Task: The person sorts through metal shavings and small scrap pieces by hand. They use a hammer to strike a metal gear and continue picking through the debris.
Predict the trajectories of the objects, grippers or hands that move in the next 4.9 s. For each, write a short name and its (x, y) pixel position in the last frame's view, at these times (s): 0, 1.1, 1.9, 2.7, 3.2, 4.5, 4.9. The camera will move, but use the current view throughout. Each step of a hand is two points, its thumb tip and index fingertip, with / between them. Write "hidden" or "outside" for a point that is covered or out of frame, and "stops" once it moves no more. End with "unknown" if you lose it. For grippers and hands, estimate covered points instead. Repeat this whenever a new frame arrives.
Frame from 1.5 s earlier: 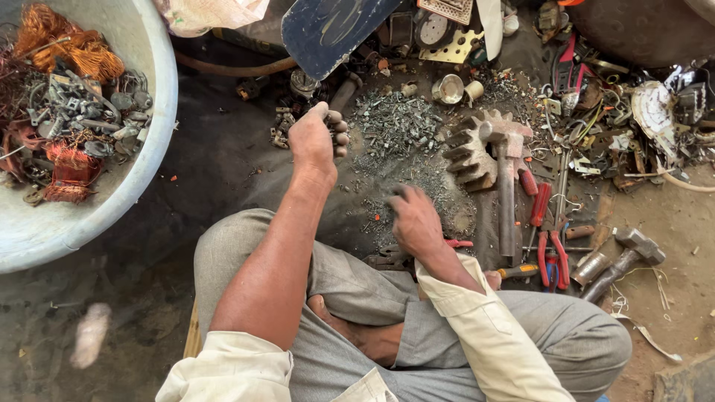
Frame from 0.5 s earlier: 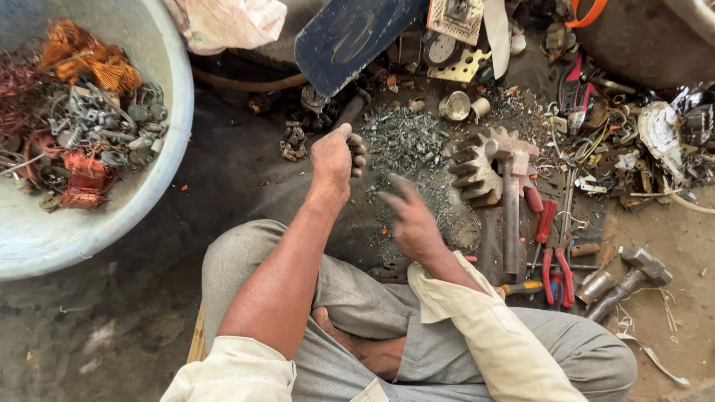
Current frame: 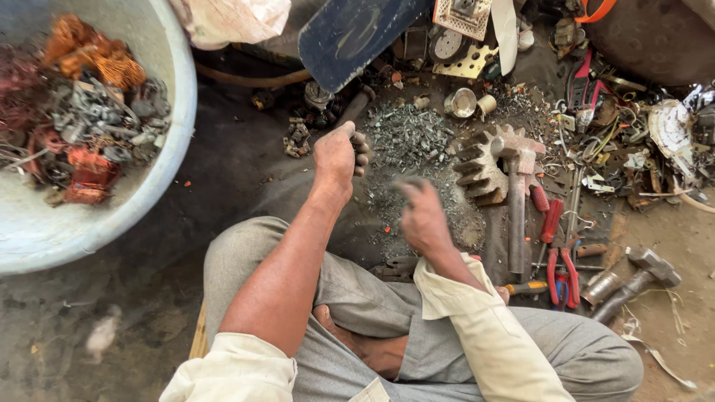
handful of small grey metal scraps: (355, 154) (363, 160) (368, 165) (369, 171) (367, 164) (346, 149) (348, 149)
left hand: (348, 123)/(360, 139) (362, 131)/(371, 151) (368, 134)/(377, 155) (372, 141)/(378, 160) (369, 137)/(375, 157) (338, 119)/(353, 134) (341, 119)/(355, 135)
right hand: (410, 205)/(393, 187) (416, 175)/(419, 176) (402, 194)/(407, 187) (399, 180)/(399, 174) (423, 194)/(424, 185) (371, 214)/(357, 201) (402, 207)/(401, 190)

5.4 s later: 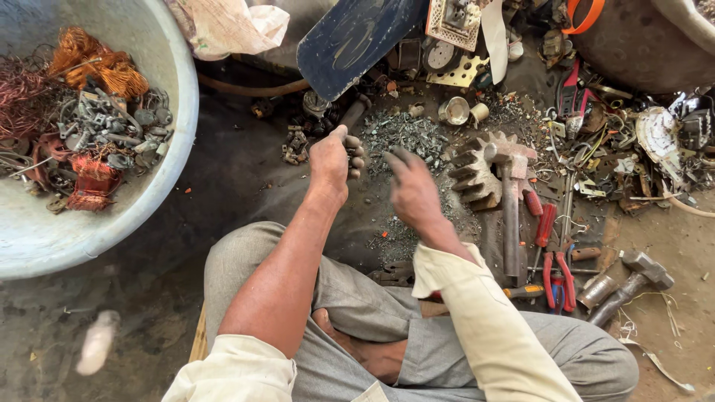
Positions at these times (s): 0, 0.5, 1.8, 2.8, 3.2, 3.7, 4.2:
handful of small grey metal scraps: (347, 156) (349, 157) (363, 168) stops
left hand: (341, 126)/(354, 143) (342, 126)/(356, 142) (362, 139)/(372, 159) stops
right hand: (397, 178)/(388, 155) (402, 189)/(401, 180) (396, 173)/(395, 165) (436, 204)/(433, 185) (455, 198)/(453, 189) (409, 193)/(411, 189) (408, 190)/(411, 190)

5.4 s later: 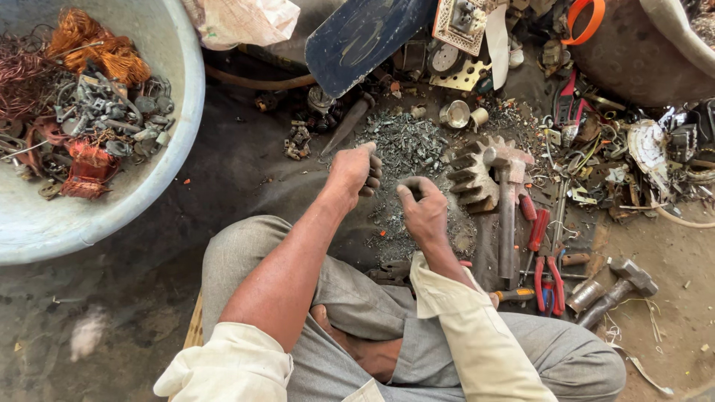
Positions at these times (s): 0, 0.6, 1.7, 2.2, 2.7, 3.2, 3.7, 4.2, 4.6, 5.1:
handful of small grey metal scraps: (369, 173) (368, 172) (369, 169) (370, 169) (347, 151) (342, 146) (369, 173) (371, 173) (370, 174) (374, 182)
left hand: (371, 143)/(377, 165) (372, 142)/(378, 164) (372, 143)/(379, 161) (373, 142)/(379, 161) (342, 127)/(352, 136) (332, 116)/(345, 130) (372, 145)/(377, 165) (376, 150)/(380, 164) (375, 150)/(380, 165) (381, 156)/(386, 174)
right hand: (400, 188)/(401, 184) (404, 196)/(404, 197) (422, 199)/(418, 199) (427, 206)/(422, 197) (413, 210)/(409, 202) (414, 194)/(414, 189) (410, 190)/(406, 185) (408, 211)/(408, 206) (410, 220)/(410, 217) (417, 194)/(414, 187)

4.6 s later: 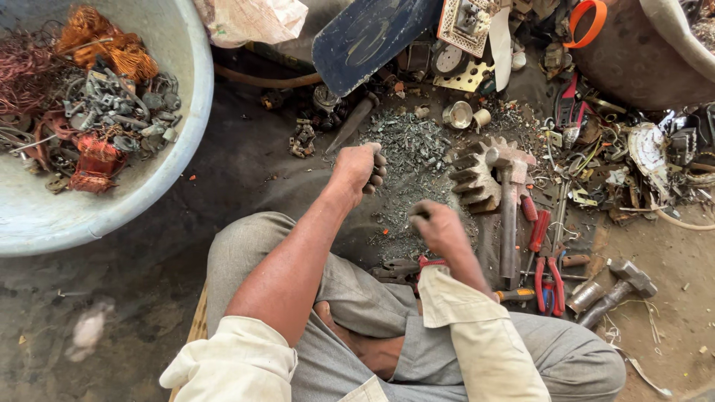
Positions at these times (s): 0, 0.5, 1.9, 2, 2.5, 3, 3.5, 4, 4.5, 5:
handful of small grey metal scraps: (372, 172) (375, 180) (376, 174) (375, 173) (346, 151) (358, 155) (342, 144) (348, 146) (357, 157) (356, 153)
left hand: (377, 148)/(381, 163) (383, 154)/(388, 172) (382, 149)/(386, 167) (381, 149)/(386, 167) (344, 127)/(351, 135) (356, 128)/(365, 143) (330, 115)/(343, 127) (342, 119)/(353, 133) (353, 129)/(367, 144) (344, 120)/(362, 136)
right hand: (411, 218)/(411, 216) (418, 193)/(415, 185) (414, 209)/(414, 207) (421, 207)/(421, 206) (397, 178)/(394, 163) (401, 175)/(398, 170) (374, 156)/(376, 145) (408, 182)/(405, 175) (399, 156)/(398, 148) (394, 172)/(395, 169)

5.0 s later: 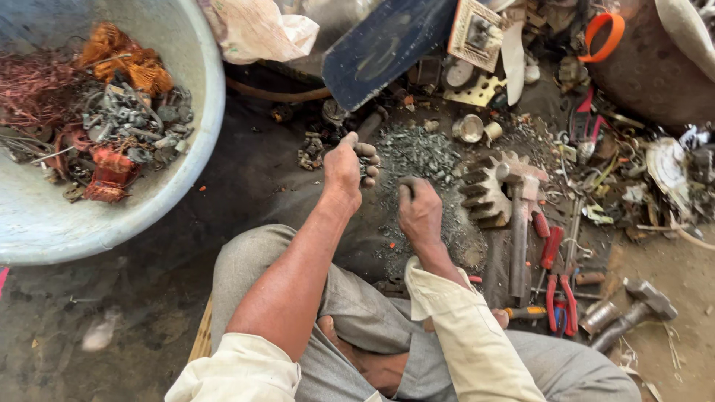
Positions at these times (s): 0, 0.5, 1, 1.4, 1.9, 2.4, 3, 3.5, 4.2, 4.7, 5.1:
handful of small grey metal scraps: (362, 166) (365, 169) (337, 150) (341, 152) (343, 153) (365, 168) (373, 179) stops
left hand: (350, 134)/(368, 150) (357, 139)/(373, 158) (318, 122)/(336, 134) (323, 125)/(341, 137) (327, 124)/(345, 139) (358, 138)/(371, 158) (373, 153)/(381, 168) (367, 149)/(377, 166) (369, 151)/(379, 168) (372, 152)/(381, 170) (368, 150)/(377, 167)
right hand: (401, 185)/(402, 182) (421, 190)/(427, 182) (385, 168)/(382, 156) (368, 171)/(373, 168) (392, 188)/(392, 179) (426, 189)/(431, 184) (407, 210)/(413, 212) (400, 188)/(403, 179) (422, 198)/(419, 191) (412, 188)/(410, 178) (388, 178)/(395, 180)

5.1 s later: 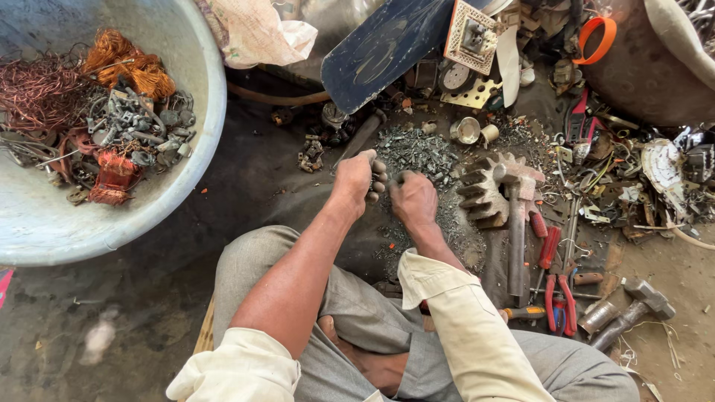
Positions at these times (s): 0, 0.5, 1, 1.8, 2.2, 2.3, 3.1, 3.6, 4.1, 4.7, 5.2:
right hand: (390, 181)/(397, 182) (415, 202)/(420, 192) (405, 191)/(403, 183) (428, 219)/(424, 214) (410, 198)/(410, 195) (416, 198)/(415, 194) (421, 187)/(418, 178) (410, 197)/(414, 187) (436, 195)/(436, 188) (427, 201)/(430, 194) (410, 195)/(410, 193)

